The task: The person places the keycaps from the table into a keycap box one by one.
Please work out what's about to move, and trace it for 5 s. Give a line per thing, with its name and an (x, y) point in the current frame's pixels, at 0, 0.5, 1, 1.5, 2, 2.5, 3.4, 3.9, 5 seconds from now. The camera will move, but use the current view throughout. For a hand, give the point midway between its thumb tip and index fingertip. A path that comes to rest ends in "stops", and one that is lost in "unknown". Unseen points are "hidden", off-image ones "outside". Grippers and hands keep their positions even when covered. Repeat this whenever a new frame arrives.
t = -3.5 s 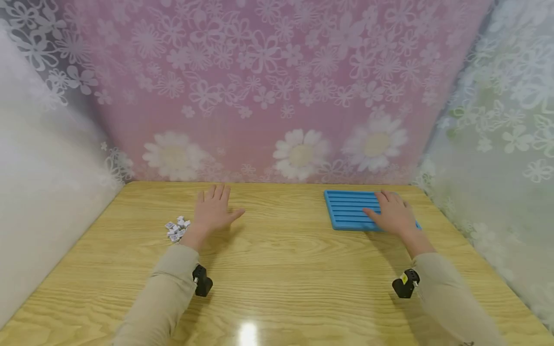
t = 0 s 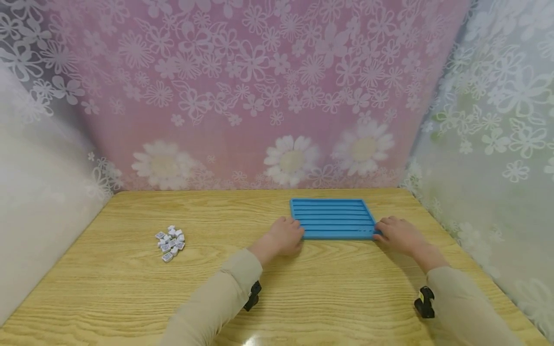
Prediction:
blue slotted keycap tray: (333, 219) (319, 221) (305, 224) (293, 228) (278, 234) (265, 240) (259, 247) stops
left hand: (306, 239) (290, 243) (275, 248) (260, 255) (244, 261) (227, 271) (218, 278) (216, 281) (215, 274)
right hand: (379, 235) (366, 239) (354, 242) (341, 244) (328, 252) (317, 257) (313, 267) (312, 271) (311, 259)

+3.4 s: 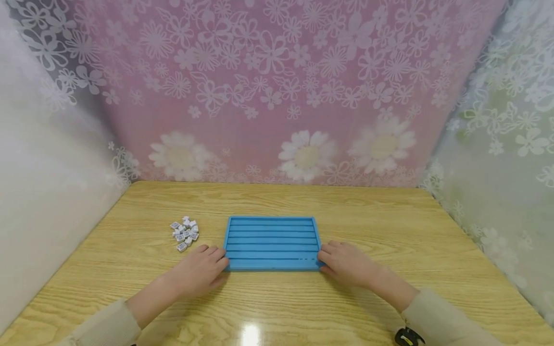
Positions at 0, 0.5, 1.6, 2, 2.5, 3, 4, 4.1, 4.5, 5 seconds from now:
small white keycap: hidden hidden hidden hidden hidden hidden (190, 239) (190, 238) (198, 234) (208, 231)
left hand: (232, 271) (229, 274) (229, 268) (221, 251) (199, 234) (196, 238) (199, 240) (200, 240) (207, 234) (218, 231)
right hand: (327, 266) (326, 270) (326, 257) (332, 248) stops

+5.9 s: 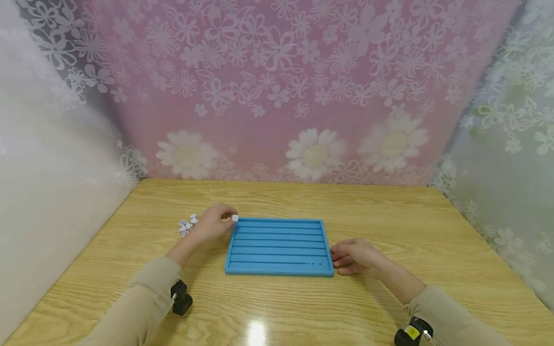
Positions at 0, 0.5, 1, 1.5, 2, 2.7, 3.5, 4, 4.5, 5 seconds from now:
left hand: (243, 218) (248, 216) (249, 221) (248, 222) (248, 222) (248, 222) (235, 215) (214, 223) (214, 232) (214, 235)

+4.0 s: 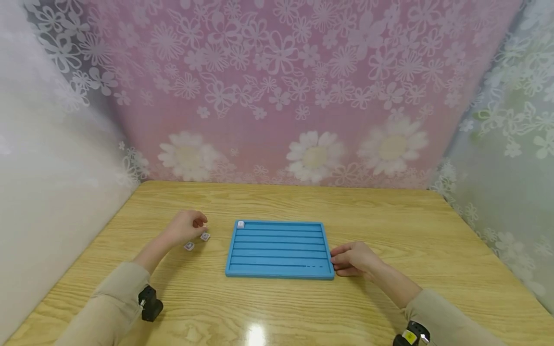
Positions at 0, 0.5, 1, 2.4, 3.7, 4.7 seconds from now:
small white keycap: (205, 236) (206, 236) (206, 236) (213, 230) (226, 225) (229, 224)
left hand: (214, 225) (215, 234) (215, 236) (223, 229) (236, 225) (241, 225)

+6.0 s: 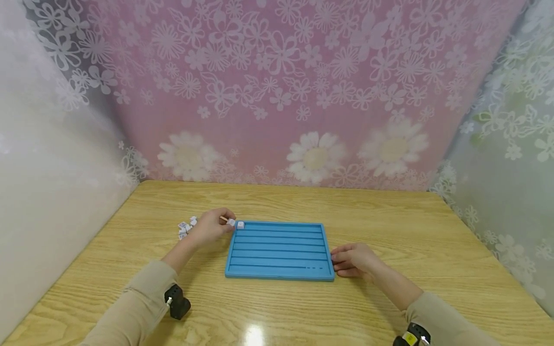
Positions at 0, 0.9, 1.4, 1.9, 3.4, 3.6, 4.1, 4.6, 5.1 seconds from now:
small white keycap: (232, 222) (242, 219) (248, 222) stops
left hand: (241, 222) (250, 219) (258, 223) (256, 223) (244, 217) (233, 215) (217, 219) (215, 225) (216, 226)

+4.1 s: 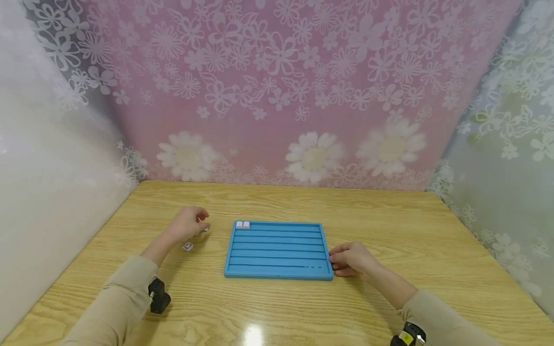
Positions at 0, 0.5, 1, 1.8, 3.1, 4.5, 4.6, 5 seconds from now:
small white keycap: (206, 229) (207, 227) (207, 227) (213, 222) (225, 221) (238, 221) stops
left hand: (216, 219) (214, 225) (215, 226) (223, 222) (234, 221) (247, 223) stops

